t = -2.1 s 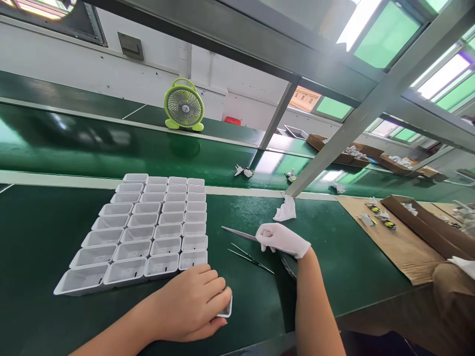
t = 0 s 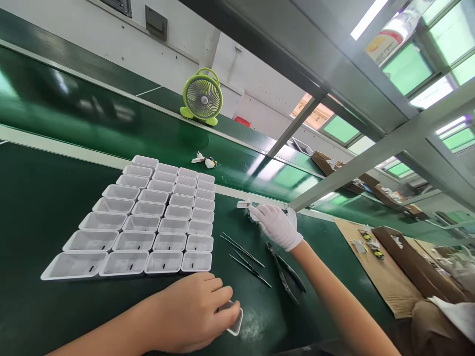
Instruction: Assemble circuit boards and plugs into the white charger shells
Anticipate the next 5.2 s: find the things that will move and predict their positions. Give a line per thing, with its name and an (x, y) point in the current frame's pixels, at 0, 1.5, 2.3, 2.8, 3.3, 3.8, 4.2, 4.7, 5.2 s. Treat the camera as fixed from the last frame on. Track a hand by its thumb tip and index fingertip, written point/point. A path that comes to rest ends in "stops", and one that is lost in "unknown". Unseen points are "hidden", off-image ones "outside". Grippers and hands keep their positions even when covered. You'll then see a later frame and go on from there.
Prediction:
white charger shell: (234, 318) (250, 318) (228, 282) (228, 279) (228, 282) (228, 281) (232, 292) (229, 302) (241, 313)
circuit board with wired plug: (252, 211) (294, 252) (262, 283) (265, 279) (264, 279) (263, 278) (271, 302) (256, 315) (256, 324)
left hand: (222, 324)/(237, 306) (241, 345)/(258, 302) (217, 293)/(244, 255) (219, 289)/(243, 253) (220, 288)/(244, 254) (219, 291)/(244, 255) (227, 320)/(253, 266) (241, 321)/(249, 278) (225, 307)/(236, 302)
right hand: (262, 219)/(250, 207) (280, 238)/(260, 220) (257, 321)/(272, 263) (253, 317)/(269, 264) (249, 323)/(271, 263) (250, 319)/(262, 264) (249, 315)/(256, 266) (234, 307)/(239, 279) (238, 317)/(250, 287)

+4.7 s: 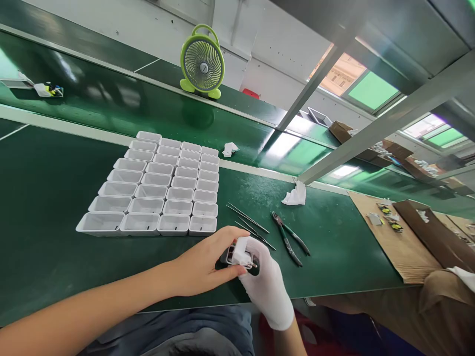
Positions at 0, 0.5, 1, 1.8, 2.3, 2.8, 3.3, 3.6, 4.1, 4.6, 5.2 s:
white charger shell: (232, 257) (243, 266) (245, 266) (238, 264) (235, 261) (240, 264) (236, 260) (235, 259) (234, 261) (234, 261) (245, 266)
circuit board with wired plug: (242, 255) (244, 258) (248, 259) (247, 258) (248, 253) (247, 257) (244, 262) (245, 258) (244, 261) (246, 261) (259, 272)
left hand: (241, 271)/(249, 238) (227, 260)/(238, 257) (231, 258)/(246, 259) (223, 247)/(244, 251) (240, 271)/(246, 259) (242, 261)/(250, 248) (237, 273)/(249, 239) (237, 270)/(247, 245) (235, 271)/(246, 253) (233, 280)/(246, 255) (228, 256)/(239, 248)
right hand: (238, 262)/(241, 241) (242, 270)/(252, 247) (244, 268)/(254, 248) (253, 261)/(256, 252) (249, 264)/(244, 259) (262, 261)/(253, 256) (260, 263)/(252, 256) (256, 269)/(250, 259) (240, 274)/(244, 266) (249, 270)/(243, 265) (260, 277)/(251, 272)

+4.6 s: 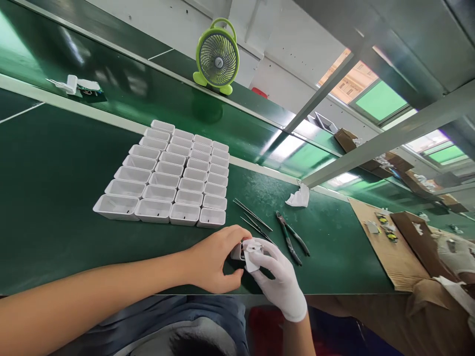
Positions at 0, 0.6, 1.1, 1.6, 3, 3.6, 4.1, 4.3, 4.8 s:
white charger shell: (241, 252) (251, 258) (252, 261) (257, 261) (251, 258) (251, 261) (249, 258) (249, 258) (257, 262)
circuit board with wired plug: (252, 253) (264, 265) (262, 267) (270, 267) hidden hidden hidden hidden (244, 255)
left hand: (240, 269)/(253, 248) (236, 246)/(247, 240) (221, 232)/(238, 228) (221, 234)/(237, 225) (249, 291)/(256, 231) (247, 292)/(258, 235) (247, 293)/(257, 232) (247, 294)/(257, 233) (247, 272)/(252, 242)
right hand: (253, 263)/(249, 256) (263, 270)/(258, 264) (260, 273)/(256, 266) (264, 274)/(262, 265) (256, 256)/(238, 253) (257, 262)/(242, 255) (255, 261)/(237, 252) (256, 261)/(240, 247) (251, 269)/(254, 247)

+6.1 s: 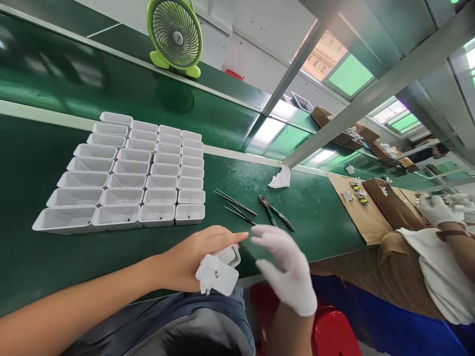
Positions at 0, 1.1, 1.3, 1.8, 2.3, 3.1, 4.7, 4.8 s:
white charger shell: (228, 257) (221, 252) (221, 251) (222, 258) (216, 255) (219, 260) hidden (203, 289)
circuit board with wired plug: (217, 274) (220, 277) (221, 276) (221, 284) (214, 283) (224, 282) (241, 240) (242, 234)
green-handled pliers: (274, 213) (253, 267) (253, 265) (253, 276) (251, 290) (254, 280) (270, 267) (266, 262)
left hand: (224, 272)/(247, 235) (219, 236)/(228, 235) (217, 235)/(228, 235) (222, 241)/(230, 244) (231, 248)/(228, 232) (232, 251)/(229, 243) unknown
right hand: (257, 252)/(258, 235) (272, 284)/(283, 292) (270, 285)/(284, 293) (272, 295)/(289, 298) (279, 320)/(275, 327) (274, 303)/(290, 321) (267, 269)/(255, 265) (258, 265)/(247, 262)

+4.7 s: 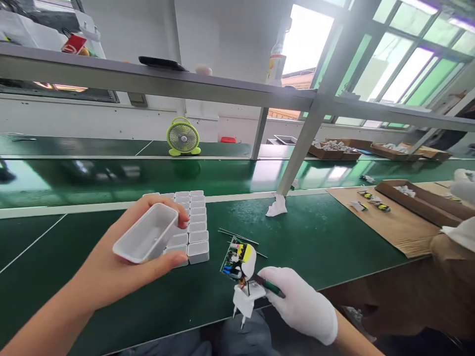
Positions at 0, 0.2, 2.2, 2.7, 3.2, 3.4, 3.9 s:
white charger shell: (147, 233) (182, 250) hidden outside (169, 225) (227, 290) (222, 293)
green-handled pliers: (266, 284) (260, 278) hidden hidden (233, 257) (231, 252) (239, 255)
left hand: (188, 255)/(184, 225) (209, 274)/(204, 231) unknown

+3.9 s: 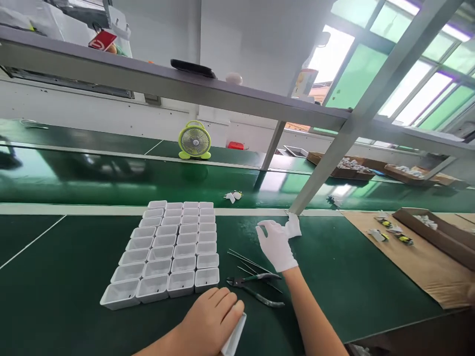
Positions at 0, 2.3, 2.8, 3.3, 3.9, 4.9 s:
white charger shell: (235, 335) hidden hidden (239, 305) (224, 302) (217, 285)
circuit board with wired plug: (333, 202) hidden hidden (281, 197) (263, 232) (243, 278)
right hand: (259, 224)/(258, 223) (253, 211)/(260, 205) unknown

